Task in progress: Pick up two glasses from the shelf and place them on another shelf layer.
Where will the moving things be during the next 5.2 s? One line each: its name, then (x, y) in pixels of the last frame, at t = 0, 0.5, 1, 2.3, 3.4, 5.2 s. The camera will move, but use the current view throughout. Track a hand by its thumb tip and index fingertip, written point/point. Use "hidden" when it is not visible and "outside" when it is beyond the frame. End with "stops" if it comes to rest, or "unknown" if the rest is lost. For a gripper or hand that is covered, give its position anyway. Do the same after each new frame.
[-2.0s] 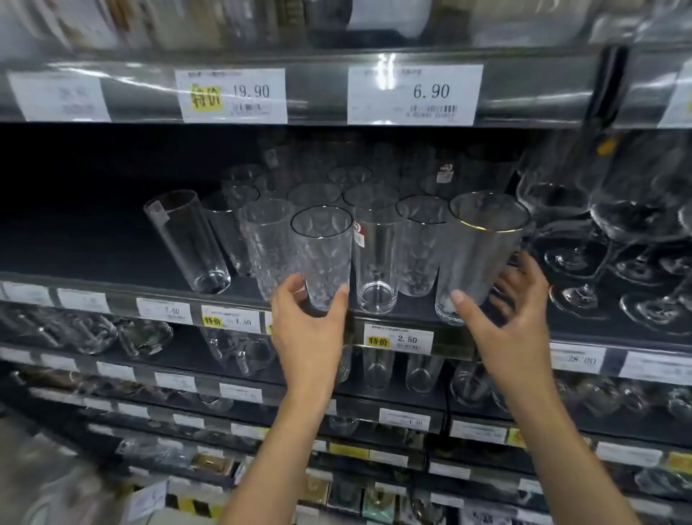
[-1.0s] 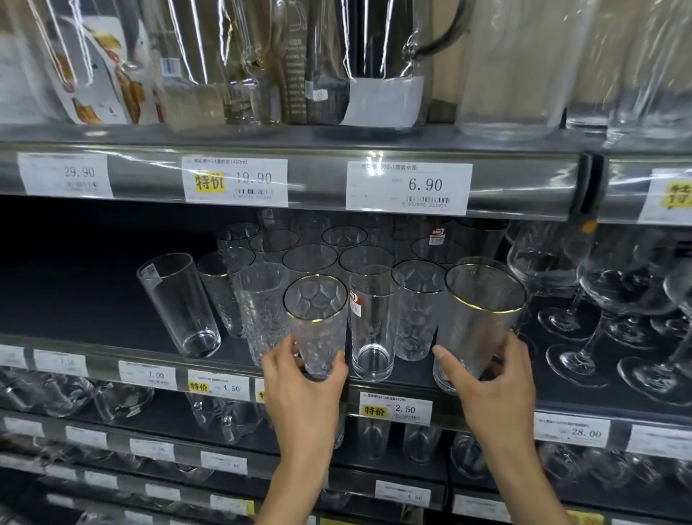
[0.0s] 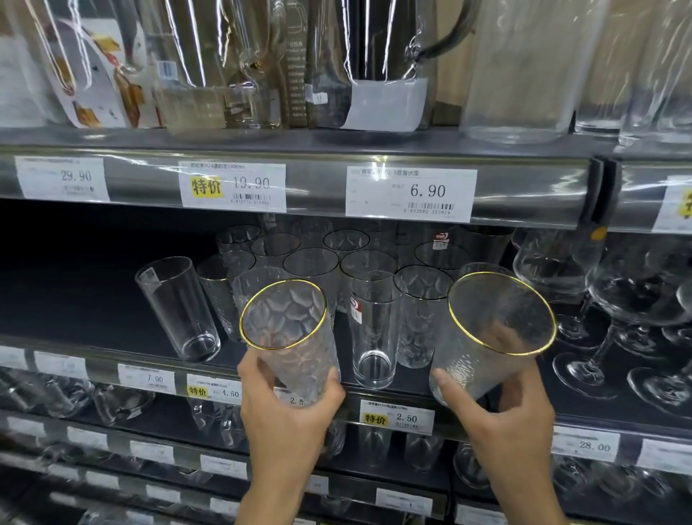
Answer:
gold-rimmed honeycomb glass: (292, 341) (185, 429) outside outside outside outside
tall gold-rimmed hammered glass: (489, 338) (342, 402) outside outside outside (11, 199)
left hand: (342, 372)/(283, 340) (219, 447)/(151, 384) outside outside outside outside
right hand: (433, 383)/(480, 327) (331, 424)/(344, 347) outside/(19, 449) outside outside (15, 228)/(46, 215)

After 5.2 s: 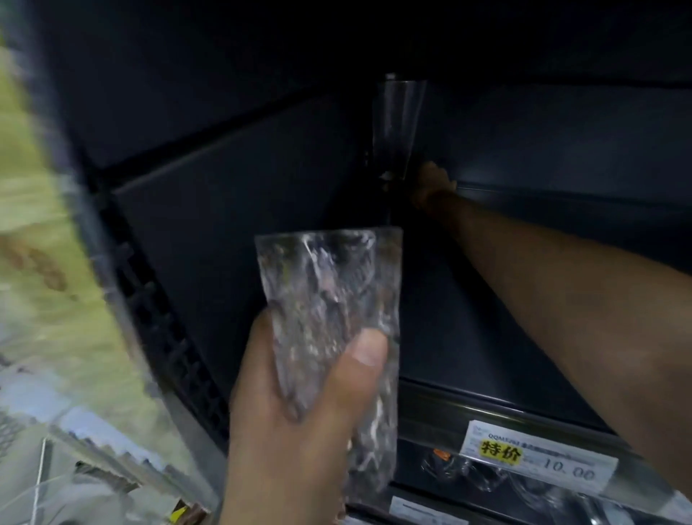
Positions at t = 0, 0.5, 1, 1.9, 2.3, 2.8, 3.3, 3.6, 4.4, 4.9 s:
gold-rimmed honeycomb glass: (335, 352) (340, 273) (338, 268) (502, 202) (475, 170) (457, 152) (451, 145) (453, 147) (458, 144) (526, 124)
left hand: (394, 385)/(354, 291) (408, 270)/(355, 228) (383, 267)/(346, 230) (522, 226)/(474, 178) (486, 192)/(451, 162) (456, 177)/(431, 173) (444, 176)/(427, 181) (444, 174)/(431, 180) (441, 173)/(427, 191) (470, 240)/(461, 239)

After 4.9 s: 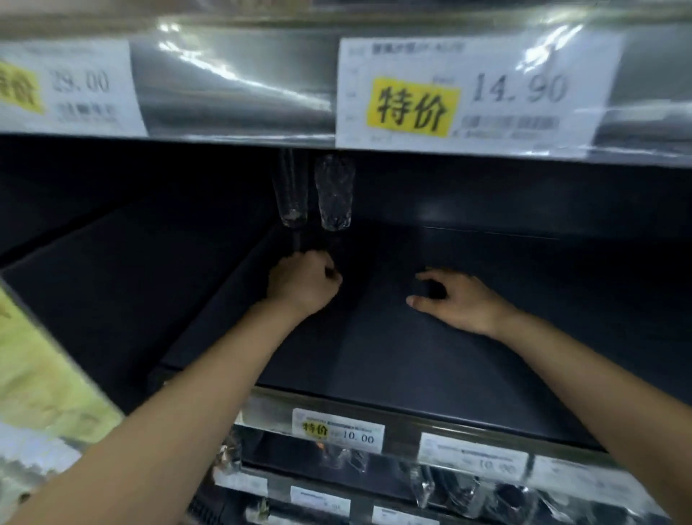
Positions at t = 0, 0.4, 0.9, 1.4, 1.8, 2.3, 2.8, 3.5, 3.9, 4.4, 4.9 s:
left hand: (336, 269)/(334, 268) (389, 317)/(404, 314) unknown
right hand: (405, 296)/(411, 276) (630, 380)/(626, 348) unknown

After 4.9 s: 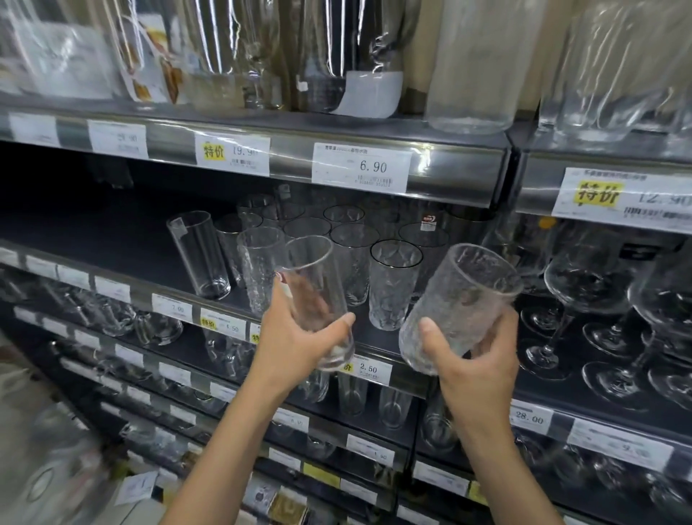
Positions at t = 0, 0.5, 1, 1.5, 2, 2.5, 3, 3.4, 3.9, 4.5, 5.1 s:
smooth glass with red label: (317, 303) (112, 462) outside outside outside outside outside (29, 201) (77, 194) (122, 181) (153, 172)
bark-textured glass: (457, 310) (276, 399) outside outside outside outside (0, 216) (40, 211) (80, 200) (129, 187) (156, 179)
left hand: (354, 317)/(320, 289) (163, 449)/(125, 402) outside outside outside outside outside (19, 196)/(41, 191) (75, 201)/(76, 182) (117, 194)/(118, 185) (146, 183)/(148, 176)
right hand: (416, 321)/(466, 289) (261, 401)/(276, 349) outside outside outside outside/(28, 195) outside/(53, 203) (37, 199)/(87, 199) (80, 205)/(110, 191) (126, 201)/(152, 187) (155, 191)/(176, 184)

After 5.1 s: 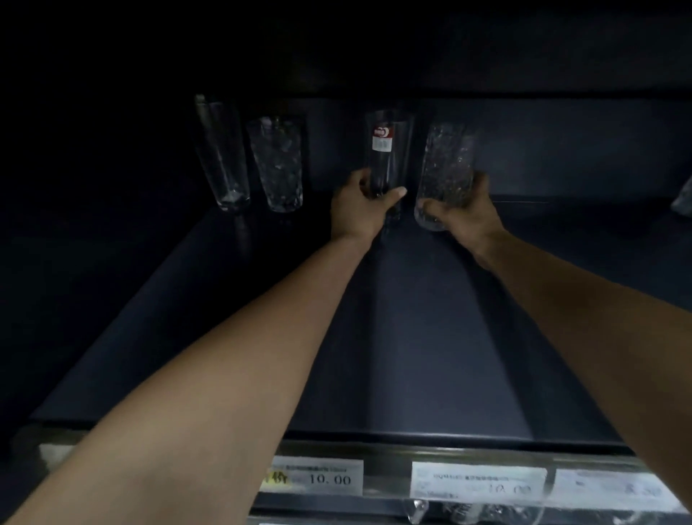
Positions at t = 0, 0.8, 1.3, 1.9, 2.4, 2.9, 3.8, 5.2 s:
bark-textured glass: (446, 176) (437, 167) stops
left hand: (402, 188)/(371, 174) (393, 189)/(368, 177) (386, 187)/(368, 188) (384, 186)/(368, 190) (380, 186)/(367, 191) (380, 190)/(367, 192) (418, 358)/(428, 331) unknown
right hand: (421, 202)/(457, 181) (420, 194)/(442, 176) (424, 193)/(452, 180) (423, 193)/(450, 180) (422, 193)/(449, 180) (423, 194)/(449, 181) (611, 413)/(595, 363) unknown

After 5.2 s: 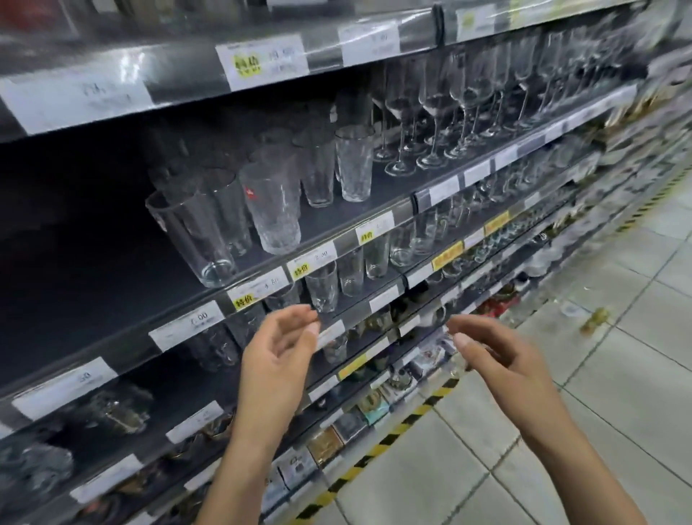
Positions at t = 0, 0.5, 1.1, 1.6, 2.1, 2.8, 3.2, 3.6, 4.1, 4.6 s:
bark-textured glass: (272, 206) (272, 206) (271, 198) (266, 197) (320, 212) (336, 498) outside outside outside outside
gold-rimmed honeycomb glass: (355, 163) (355, 163) (355, 163) (360, 160) (385, 154) (328, 345) outside outside outside outside
left hand: (316, 326)/(314, 308) (302, 232)/(265, 226) (305, 197)/(248, 207) (300, 201)/(259, 210) (354, 199)/(285, 205) (370, 435)/(265, 500) outside unknown
right hand: (454, 338)/(447, 322) (404, 199)/(404, 195) (353, 173)/(361, 157) (354, 173)/(359, 162) (388, 159)/(360, 147) (344, 353)/(271, 356) outside outside outside outside

